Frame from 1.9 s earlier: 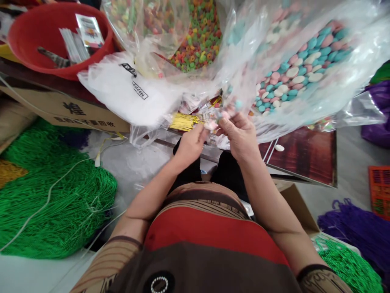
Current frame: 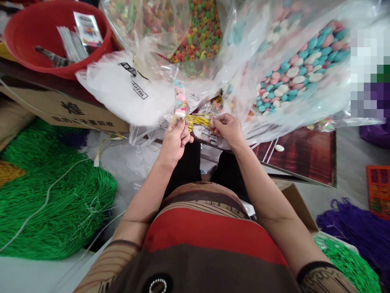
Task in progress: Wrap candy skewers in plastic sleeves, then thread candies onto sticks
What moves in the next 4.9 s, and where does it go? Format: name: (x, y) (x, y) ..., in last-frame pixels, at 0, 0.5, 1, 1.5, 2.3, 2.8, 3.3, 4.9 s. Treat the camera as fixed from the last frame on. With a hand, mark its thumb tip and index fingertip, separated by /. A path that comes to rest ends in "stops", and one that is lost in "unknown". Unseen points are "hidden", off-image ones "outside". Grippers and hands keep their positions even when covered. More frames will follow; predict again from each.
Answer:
candy skewer in plastic sleeve: (180, 98) (178, 99) (176, 99) (174, 100) (180, 104) (202, 108) (208, 108) (221, 110)
gold twist tie: hidden hidden hidden hidden (210, 103) (200, 124) (204, 127) (209, 128)
left hand: (185, 111)/(185, 125) (182, 112)/(183, 125) (181, 111)/(182, 124) (179, 111)/(180, 124) (186, 114)/(185, 127) (201, 120)/(196, 132) unknown
right hand: (213, 121)/(213, 122) (225, 95)/(222, 97) (210, 107)/(205, 110) (209, 105)/(203, 108) (207, 103)/(209, 108) (201, 126)/(198, 131) (205, 130)/(203, 134) (210, 129)/(212, 136)

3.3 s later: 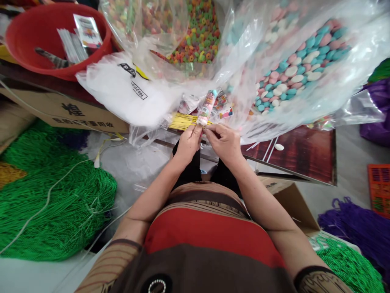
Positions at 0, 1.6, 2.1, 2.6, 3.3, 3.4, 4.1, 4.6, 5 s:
candy skewer in plastic sleeve: (207, 107) (220, 110) (221, 108) (237, 104) (225, 149) (229, 121) (281, 168) hidden hidden
gold twist tie: (204, 126) (208, 127) (211, 128) (221, 127) (231, 127) hidden hidden hidden hidden
right hand: (205, 129)/(203, 133) (209, 129)/(212, 135) (213, 127)/(217, 136) (223, 124)/(229, 135) (231, 130)/(232, 135) (231, 127)/(233, 134) (295, 161)/(281, 161) (308, 178)/(299, 170) (279, 140)/(271, 135)

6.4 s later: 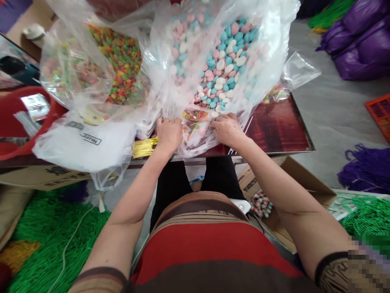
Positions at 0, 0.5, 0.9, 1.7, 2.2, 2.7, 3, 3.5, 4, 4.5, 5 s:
white plastic stick: hidden hidden hidden hidden hidden hidden hidden hidden (245, 137) (245, 137) (259, 130)
left hand: (180, 126)/(182, 127) (191, 126)/(195, 121) (194, 109)/(196, 101) (198, 119)/(202, 117) (190, 113)/(190, 116) (187, 125)/(187, 125) (179, 125)/(187, 120) (181, 121)/(187, 117) (199, 119)/(198, 120) (197, 121)/(197, 119) (212, 112)/(212, 112)
right hand: (214, 128)/(210, 130) (203, 127)/(196, 128) (209, 106)/(204, 106) (207, 125)/(199, 127) (206, 128)/(198, 126) (210, 136)/(204, 137) (206, 122)/(199, 119) (212, 115)/(211, 109) (239, 105)/(233, 103) (246, 132)/(242, 134) (257, 126)/(256, 120)

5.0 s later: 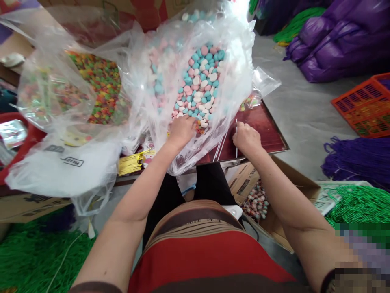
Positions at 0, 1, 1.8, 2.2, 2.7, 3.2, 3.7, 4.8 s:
white plastic stick: (236, 137) (232, 126) (233, 146) (196, 162) (191, 170) (194, 174) (188, 173) (188, 170)
white marshmallow candy pair: hidden (197, 122) (197, 142) (191, 149) (189, 152) (192, 155) (192, 152) (183, 154)
left hand: (194, 123)/(195, 122) (197, 122)/(196, 122) (199, 139)/(196, 137) (192, 143)/(190, 144) (186, 144)/(188, 145) (195, 158)/(194, 148) (194, 158)/(194, 144) (186, 149)/(190, 151)
right hand: (238, 132)/(237, 127) (236, 129)/(234, 128) (229, 145)/(229, 144) (207, 154)/(205, 156) (201, 150)/(204, 153) (194, 154)/(197, 152) (190, 157)/(196, 154) (202, 158)/(197, 150)

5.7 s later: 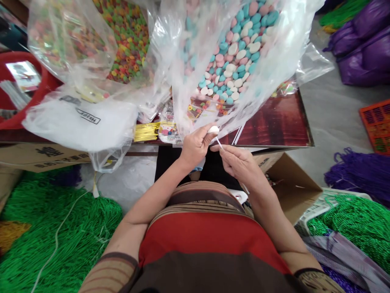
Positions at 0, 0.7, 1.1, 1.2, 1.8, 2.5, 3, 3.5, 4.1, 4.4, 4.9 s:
white plastic stick: (221, 146) (220, 130) (231, 120) (232, 119) (235, 119) (214, 126) (219, 124) (214, 127) (231, 123) (250, 112) (245, 117)
white marshmallow candy pair: (213, 131) (224, 136) (232, 124) (234, 125) (236, 124) (218, 131) (222, 131) (217, 132) (232, 131) (248, 123) (243, 126)
green candy ring: hidden hidden hidden hidden hidden (204, 111) (218, 121) (212, 125) (233, 127) (249, 117) (245, 121)
yellow candy ring: hidden hidden hidden hidden hidden hidden (206, 114) (206, 113) (232, 124) (250, 114) (245, 118)
left hand: (217, 132)/(218, 126) (224, 137)/(228, 130) (190, 107)/(193, 111) (188, 109)/(191, 112) (192, 112)/(192, 113) (209, 110)/(204, 110) (212, 107)/(205, 112) (207, 105)/(204, 110) (235, 115)/(234, 111) (206, 88)/(209, 91) (208, 93)/(209, 95)
right hand: (218, 148)/(210, 152) (221, 136)/(222, 150) (232, 127)/(226, 138) (233, 127)/(227, 137) (236, 127)/(228, 137) (219, 136)/(213, 146) (221, 135)/(215, 144) (217, 135)/(212, 144) (231, 130)/(222, 142) (246, 124)/(234, 133) (243, 126)/(231, 136)

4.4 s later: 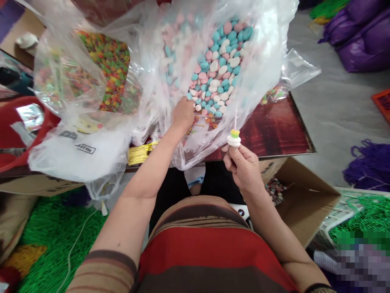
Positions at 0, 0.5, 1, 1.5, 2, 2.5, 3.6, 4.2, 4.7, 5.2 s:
white plastic stick: (235, 130) (232, 134) (236, 110) (231, 119) (226, 127) (224, 124) (208, 150) (209, 151) (210, 154) (217, 146)
white marshmallow candy pair: (234, 141) (231, 143) (236, 121) (231, 126) (226, 132) (223, 131) (214, 160) (215, 160) (214, 160) (217, 152)
green candy ring: (235, 135) (232, 138) (236, 115) (232, 119) (226, 126) (223, 124) (210, 154) (211, 155) (210, 154) (216, 147)
yellow candy ring: (235, 132) (232, 134) (237, 112) (232, 116) (226, 122) (224, 121) (208, 152) (209, 152) (208, 152) (216, 145)
white marshmallow candy pair: hidden (199, 106) (204, 116) (212, 138) (211, 138) (209, 140) (197, 135) (199, 138) (205, 142) (216, 140)
left hand: (194, 105)/(198, 107) (197, 108)/(199, 109) (207, 113)/(204, 116) (215, 128)/(204, 135) (213, 133)/(203, 138) (213, 142)/(207, 139) (200, 133)/(196, 133) (204, 139)/(197, 136) (206, 142)/(204, 141) (206, 140)/(212, 133)
right hand: (231, 144)/(223, 150) (229, 145)/(221, 152) (226, 127)/(221, 130) (217, 136)/(219, 136) (214, 139)/(213, 141) (209, 140)/(213, 144) (216, 168)/(208, 171) (216, 168)/(209, 171) (213, 168)/(207, 171) (214, 152)/(212, 160)

